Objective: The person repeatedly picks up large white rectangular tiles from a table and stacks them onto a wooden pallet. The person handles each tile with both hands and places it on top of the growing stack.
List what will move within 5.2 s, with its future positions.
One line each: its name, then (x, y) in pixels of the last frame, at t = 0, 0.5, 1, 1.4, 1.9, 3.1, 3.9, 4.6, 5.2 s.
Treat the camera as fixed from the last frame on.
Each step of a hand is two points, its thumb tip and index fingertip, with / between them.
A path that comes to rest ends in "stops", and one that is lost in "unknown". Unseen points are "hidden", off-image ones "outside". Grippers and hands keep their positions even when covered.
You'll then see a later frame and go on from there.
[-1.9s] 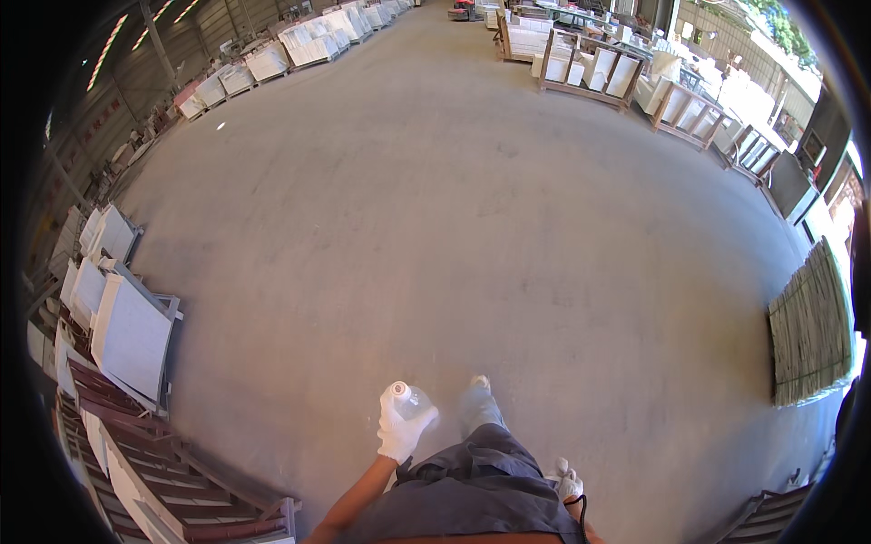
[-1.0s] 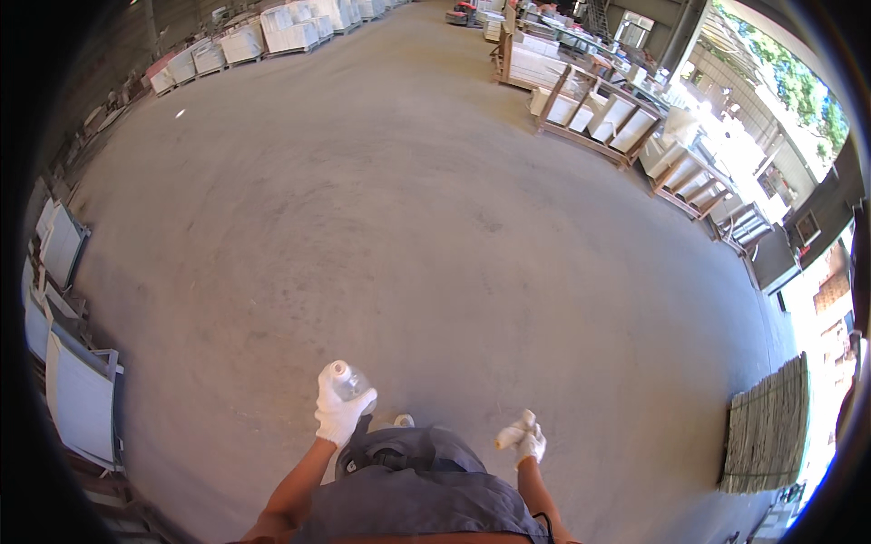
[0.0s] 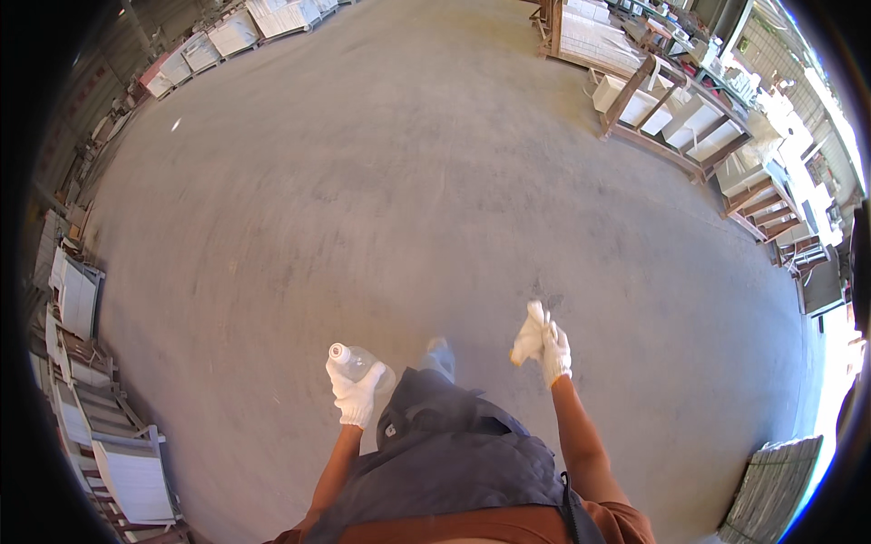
clear plastic bottle: (359, 366) (418, 133) (448, 71) (453, 29) (467, 8) outside outside outside outside
spare white work glove: (528, 335) (546, 286) (517, 94) (529, 91) (531, 56) (511, 0) (518, 5) outside outside
left hand: (379, 367)/(337, 350) (429, 136)/(407, 125) (458, 71)/(436, 67) (460, 30)/(448, 27) (472, 9)/(460, 6) outside outside outside outside
right hand: (549, 325)/(548, 324) (563, 276)/(557, 278) (527, 86)/(527, 96) (540, 86)/(537, 92) (536, 51)/(535, 58) outside/(514, 1) (525, 3)/(524, 6) outside outside

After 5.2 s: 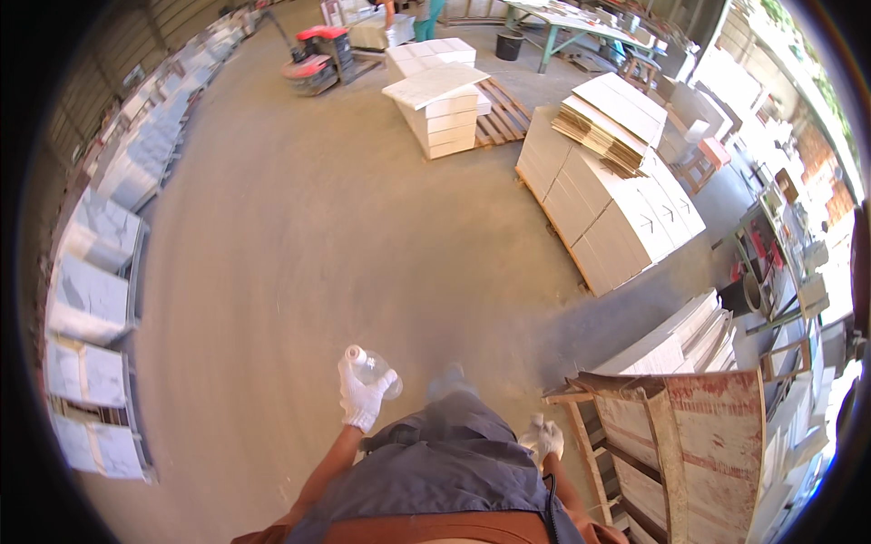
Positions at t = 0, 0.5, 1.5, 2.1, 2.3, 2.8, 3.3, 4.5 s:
clear plastic bottle: (373, 371) (411, 205) (480, 61) (486, 31) (492, 30) (520, 22) (569, 24) (596, 30)
spare white work glove: (532, 435) (516, 248) (549, 86) (561, 78) (572, 73) (638, 78) (644, 78) (650, 82)
left hand: (393, 372)/(359, 354) (420, 224)/(389, 209) (480, 72)/(460, 64) (487, 41)/(473, 33) (494, 40)/(479, 33) (519, 27)/(507, 19) (567, 27)/(560, 18) (596, 35)/(596, 33)
right hand: (539, 424)/(542, 425) (530, 241)/(532, 242) (556, 82)/(556, 86) (569, 79)/(570, 80) (580, 73)/(582, 74) (646, 78)/(647, 79) (649, 79)/(652, 83) (653, 79)/(655, 83)

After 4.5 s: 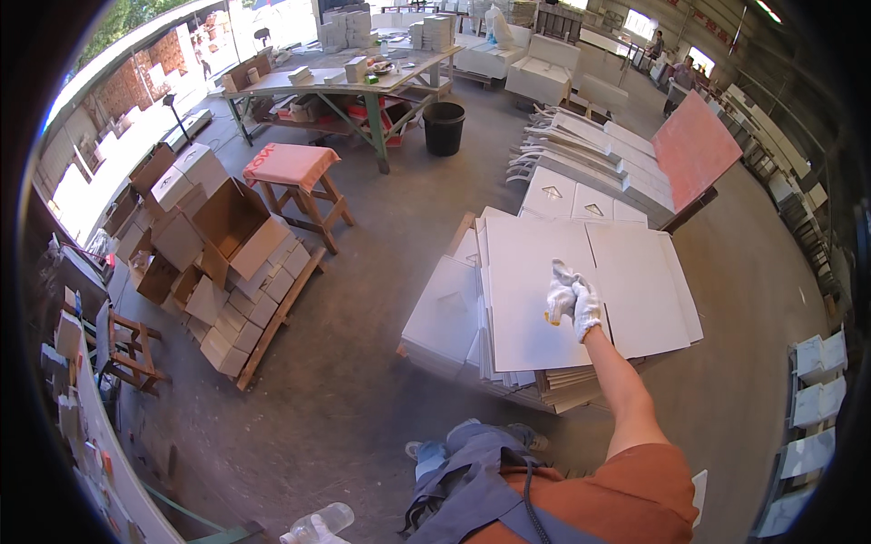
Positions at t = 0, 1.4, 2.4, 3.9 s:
clear plastic bottle: (320, 525) (166, 488) (118, 492) hidden
spare white work glove: (559, 292) (194, 372) (112, 396) hidden
left hand: (312, 514)/(291, 516) (181, 483)/(180, 502) (125, 491)/(132, 510) (156, 501)/(162, 501)
right hand: (575, 284)/(574, 278) (188, 364)/(186, 360) (106, 387)/(107, 385) (167, 497)/(174, 501)

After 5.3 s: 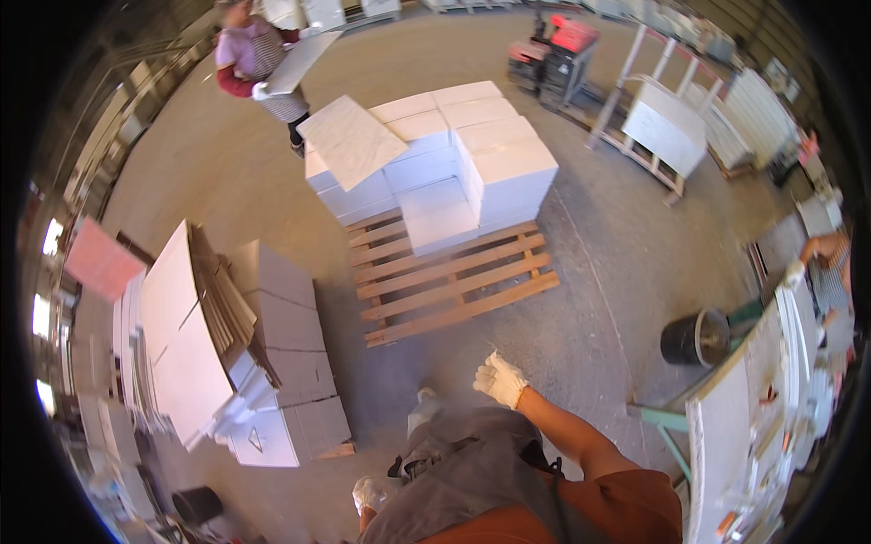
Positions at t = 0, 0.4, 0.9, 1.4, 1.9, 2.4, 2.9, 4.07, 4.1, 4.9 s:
left hand: (364, 477)/(364, 473) (298, 368)/(304, 370) (293, 352)/(300, 355) (295, 314)/(297, 320) (265, 271)/(266, 279) (237, 251)/(240, 260) (224, 251)/(228, 259) (267, 134)/(269, 139) (269, 132)/(272, 138) (302, 123)/(303, 129)
right hand: (496, 353)/(488, 363) (514, 364)/(501, 374) (509, 282)/(507, 284) (470, 235)/(464, 244) (449, 240)/(452, 246) (329, 175)/(342, 178) (325, 160)/(340, 156) (331, 165)/(343, 173) (328, 167)/(338, 176) (309, 196)/(312, 205)

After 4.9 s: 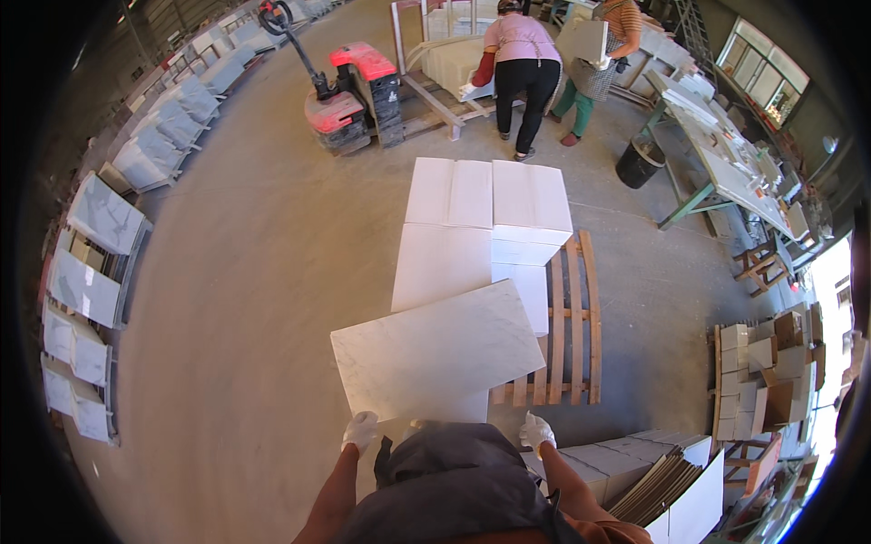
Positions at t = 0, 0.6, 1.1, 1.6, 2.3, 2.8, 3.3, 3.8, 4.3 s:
white rectangular marble tile: (438, 351) (440, 347) (436, 354) (437, 354) (438, 352) (437, 373) (443, 435) (454, 439) (455, 438)
left hand: (374, 415)/(375, 416) (369, 402)/(351, 403) (363, 387)/(345, 394) (364, 378)/(349, 388) (358, 376)/(349, 385) (344, 400)/(344, 416) (345, 465)/(348, 484) (354, 471)/(359, 486) (359, 466)/(366, 480)
right hand: (522, 418)/(522, 419) (534, 354)/(550, 343) (535, 353)/(540, 351) (531, 356)/(541, 360) (533, 341)/(540, 352) (544, 345)/(550, 363) (557, 394)/(569, 405) (565, 392)/(581, 405) (568, 389)/(581, 403)

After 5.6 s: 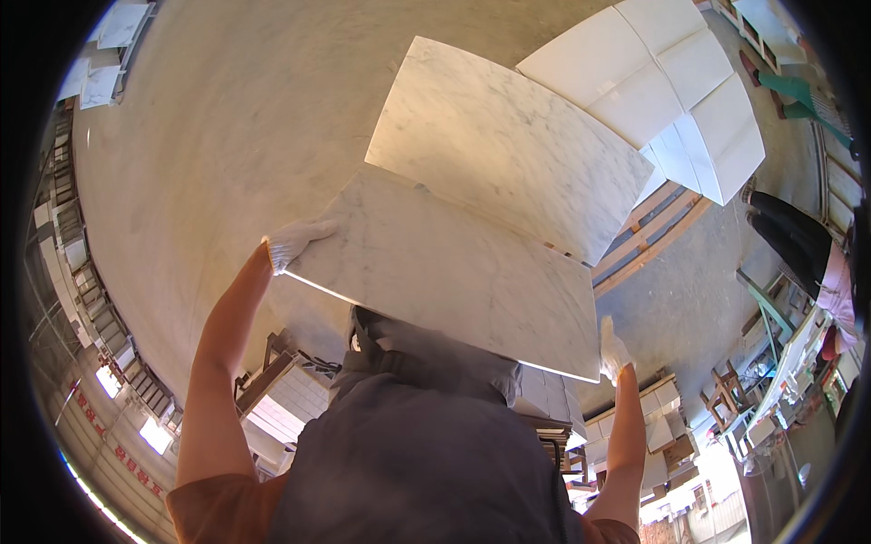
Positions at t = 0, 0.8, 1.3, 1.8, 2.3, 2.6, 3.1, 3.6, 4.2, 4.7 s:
white rectangular marble tile: (452, 269) (469, 272) (464, 270) (478, 259) (437, 194) (429, 169) (420, 153) (431, 137) (466, 146) (566, 169)
left hand: (335, 223)/(345, 231) (360, 199)/(359, 189) (341, 199)/(339, 201) (323, 197)/(335, 186) (292, 177)/(292, 168) (289, 179)/(291, 173) (277, 173)/(280, 165) (280, 158)/(286, 151) (280, 151)/(285, 132) (421, 39)/(428, 26)
right hand: (607, 319)/(590, 336) (579, 293)/(587, 306) (574, 292)/(574, 304) (611, 278)/(616, 280) (628, 214)/(629, 210) (612, 169)/(614, 163) (598, 142)/(595, 133) (587, 140)/(589, 138) (628, 189)/(633, 187) (631, 278)/(621, 272)

